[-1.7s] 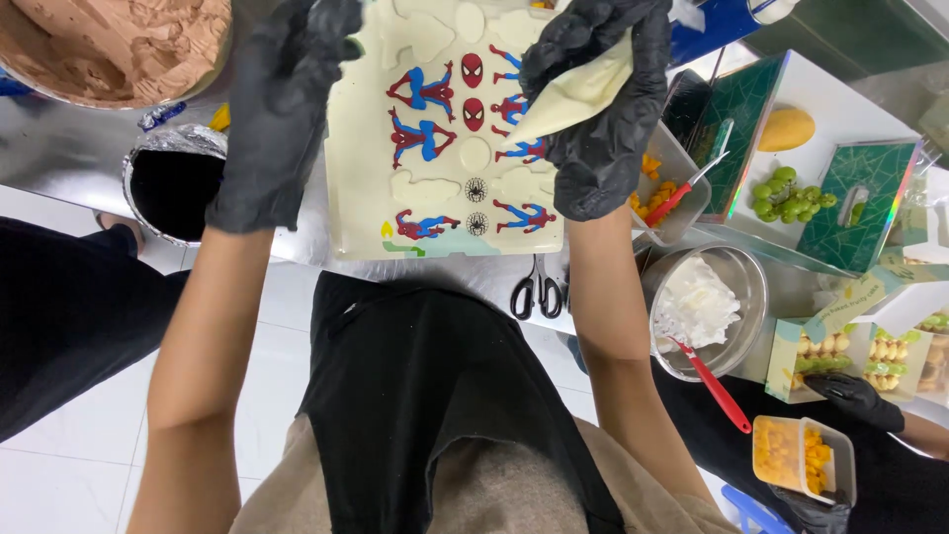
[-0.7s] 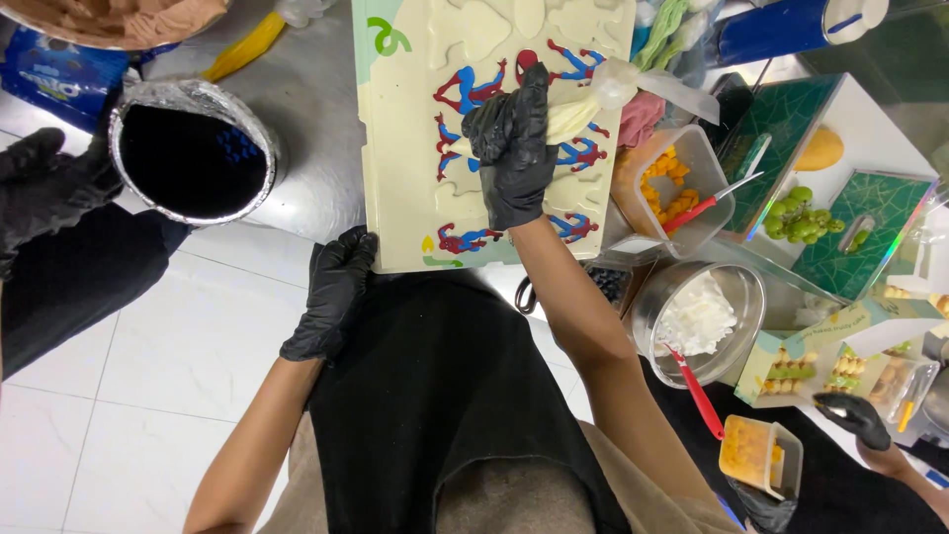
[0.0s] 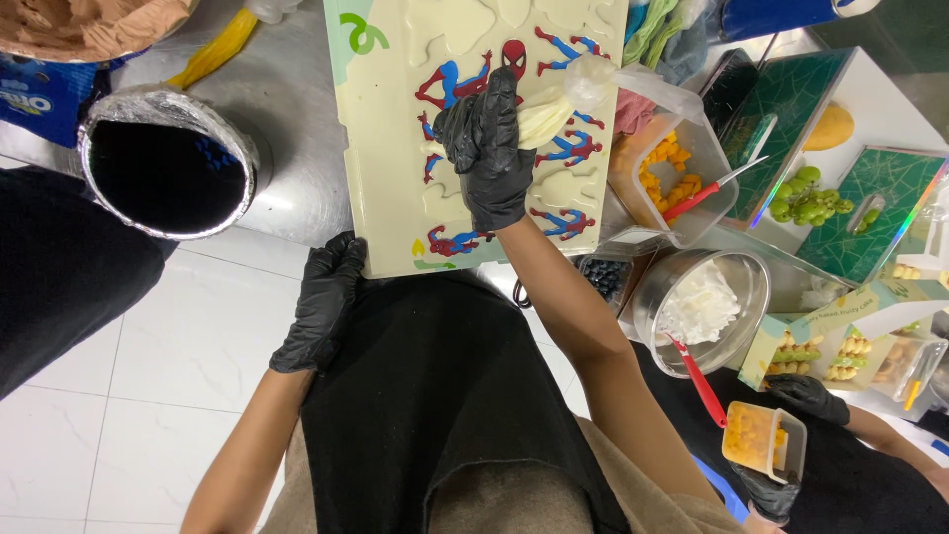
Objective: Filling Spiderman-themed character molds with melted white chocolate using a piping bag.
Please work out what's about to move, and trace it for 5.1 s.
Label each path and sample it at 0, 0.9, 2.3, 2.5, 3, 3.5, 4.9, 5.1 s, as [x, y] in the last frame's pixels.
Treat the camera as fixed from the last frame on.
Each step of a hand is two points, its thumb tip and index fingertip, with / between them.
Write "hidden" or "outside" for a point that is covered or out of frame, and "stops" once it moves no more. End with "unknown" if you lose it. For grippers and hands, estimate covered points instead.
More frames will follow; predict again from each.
piping bag of white chocolate: [531, 123] [527, 98] [538, 102] [536, 98] [547, 116] [549, 116] [520, 145] [519, 145]
right hand: [502, 97]/[468, 125] [498, 84]/[479, 39] [502, 84]/[481, 57] [497, 86]/[491, 36] [510, 100]/[484, 96] [515, 98]/[486, 85] [483, 136]/[458, 105] [482, 136]/[462, 108]

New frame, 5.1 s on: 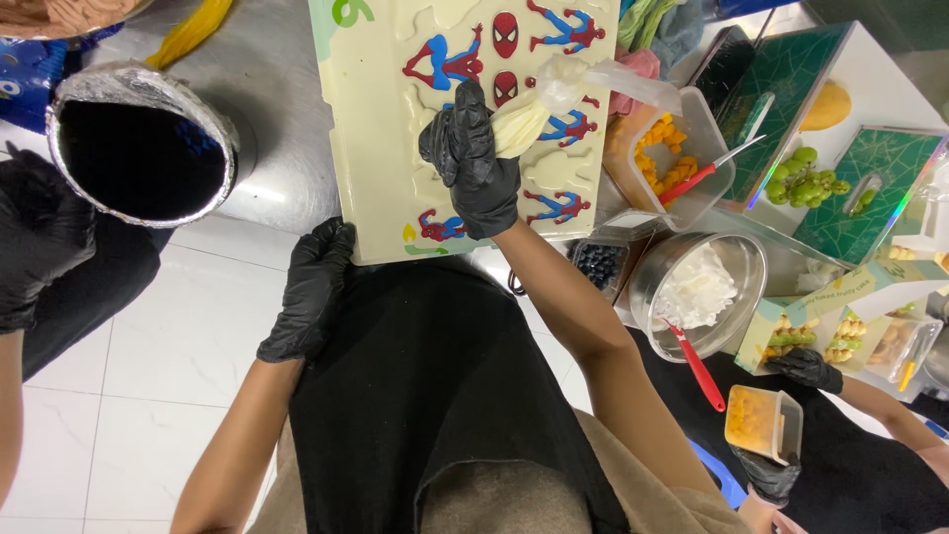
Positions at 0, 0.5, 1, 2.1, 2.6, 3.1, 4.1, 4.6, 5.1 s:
piping bag of white chocolate: [512, 125] [537, 115] [527, 97] [555, 85] [552, 80] [568, 79] [587, 98] [585, 100] [561, 117]
right hand: [473, 115]/[452, 86] [499, 99]/[482, 76] [490, 86]/[480, 43] [519, 72]/[512, 23] [524, 75]/[512, 19] [537, 71]/[533, 16] [558, 87]/[557, 39] [547, 86]/[549, 44] [527, 100]/[515, 57]

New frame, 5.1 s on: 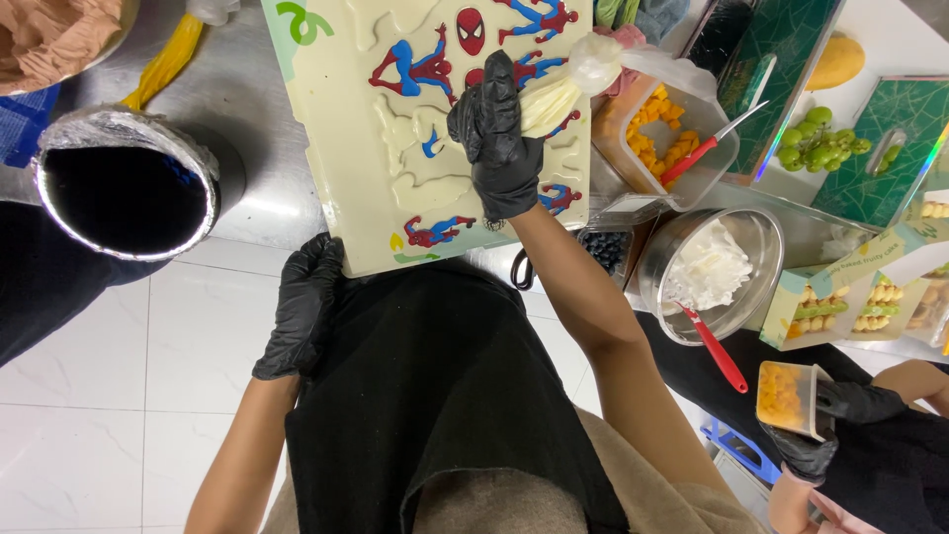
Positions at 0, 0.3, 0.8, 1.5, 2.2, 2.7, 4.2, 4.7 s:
Spiderman chocolate mold on pale board: [436, 111] [436, 111] [436, 112] [434, 110] [433, 109] [420, 100] [414, 82] [422, 87]
piping bag of white chocolate: [538, 110] [532, 112] [517, 101] [526, 93] [563, 87] [694, 169] [713, 233] [700, 227]
left hand: [337, 247]/[346, 242] [336, 247]/[347, 243] [337, 247]/[346, 244] [335, 247]/[343, 245] [333, 243]/[345, 239] [315, 229]/[324, 217] [245, 186]/[274, 174] [381, 245]/[384, 213]
right hand: [501, 97]/[483, 55] [493, 103]/[481, 57] [475, 90]/[461, 49] [482, 87]/[474, 41] [545, 74]/[529, 48] [797, 118]/[760, 178] [793, 205]/[766, 247] [779, 193]/[754, 243]

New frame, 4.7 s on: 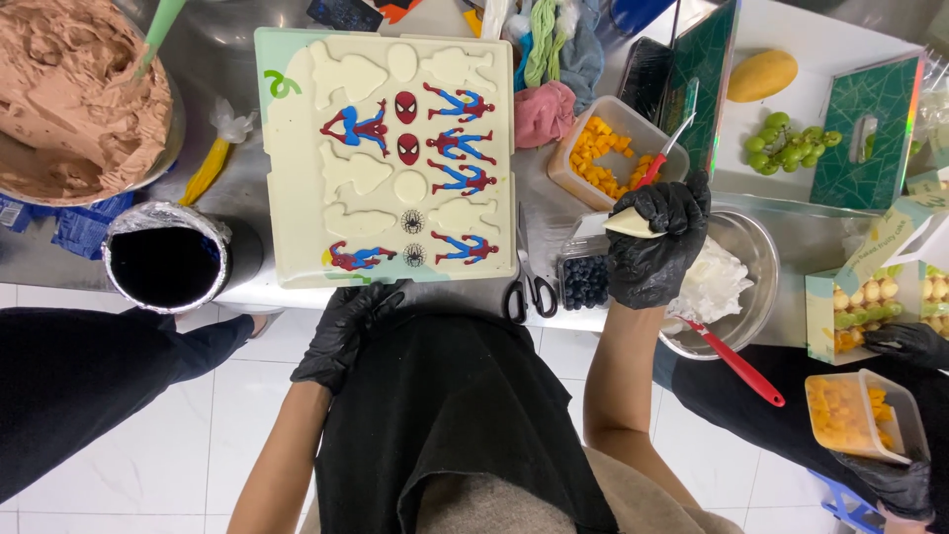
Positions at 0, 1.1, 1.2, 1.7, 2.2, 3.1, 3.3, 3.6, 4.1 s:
Spiderman chocolate mold on pale board: [391, 160] [396, 156] [393, 158] [422, 174] [431, 176] [441, 177] [441, 178] [435, 183] [435, 183]
piping bag of white chocolate: [644, 223] [576, 181] [547, 178] [454, 140] [453, 158] [466, 177] [470, 170] [450, 169] [460, 185]
right hand: [704, 177]/[695, 225] [656, 129]/[631, 180] [630, 116]/[602, 173] [433, 118]/[431, 167] [418, 148]/[416, 184] [428, 171]/[433, 201] [432, 162]/[433, 192] [412, 161]/[417, 190] [425, 180]/[414, 196]

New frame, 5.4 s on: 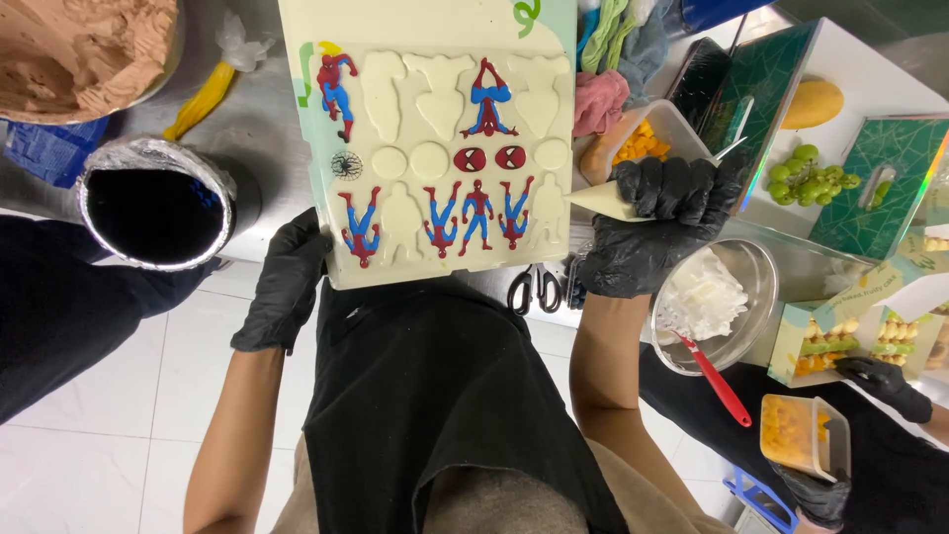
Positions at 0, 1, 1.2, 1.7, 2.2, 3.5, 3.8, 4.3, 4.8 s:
piping bag of white chocolate: [620, 199] [568, 150] [567, 152] [554, 162] [576, 165] [575, 167] [586, 171] [618, 192] [620, 197]
left hand: [323, 241]/[334, 212] [332, 251]/[342, 231] [333, 255]/[343, 234] [332, 255]/[345, 235] [330, 256]/[343, 236] [330, 257]/[342, 239] [331, 255]/[345, 234] [315, 243]/[323, 212] [308, 239]/[317, 209]
right hand: [738, 170]/[691, 218] [538, 127]/[524, 123] [538, 123]/[517, 159] [519, 148]/[508, 144] [539, 155]/[540, 127] [542, 156]/[538, 130] [582, 147]/[550, 182] [734, 167]/[679, 211] [734, 169]/[683, 216]

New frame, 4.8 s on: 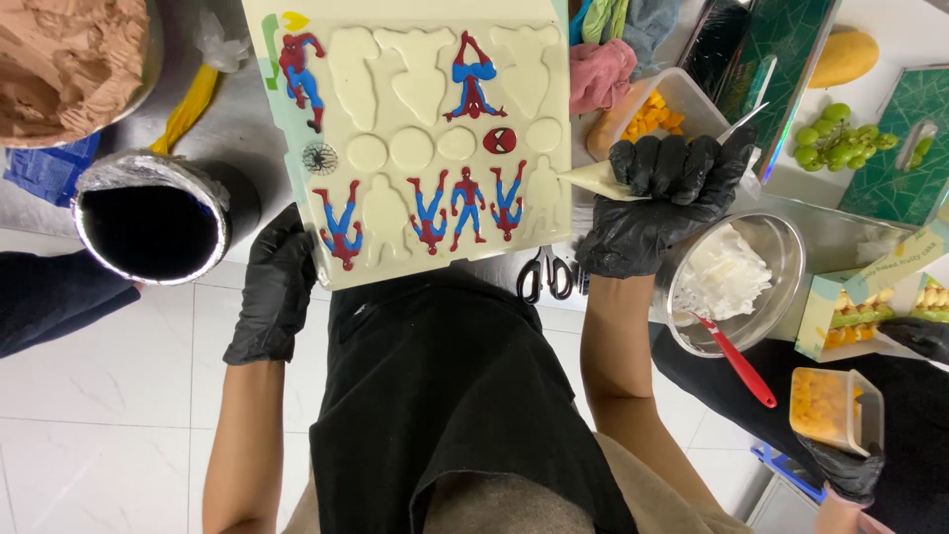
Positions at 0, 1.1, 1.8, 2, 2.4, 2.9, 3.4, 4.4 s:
piping bag of white chocolate: [618, 179] [612, 124] [582, 127] [585, 133] [609, 135] [592, 134] [590, 120] [608, 126]
left hand: [303, 236]/[311, 204] [320, 235]/[330, 213] stops
right hand: [743, 143]/[688, 197] [599, 94]/[569, 134] [550, 112]/[550, 84] [552, 118]/[545, 101] [574, 119]/[568, 105] [566, 124]/[567, 93] [553, 112]/[562, 79] [570, 112]/[566, 93]

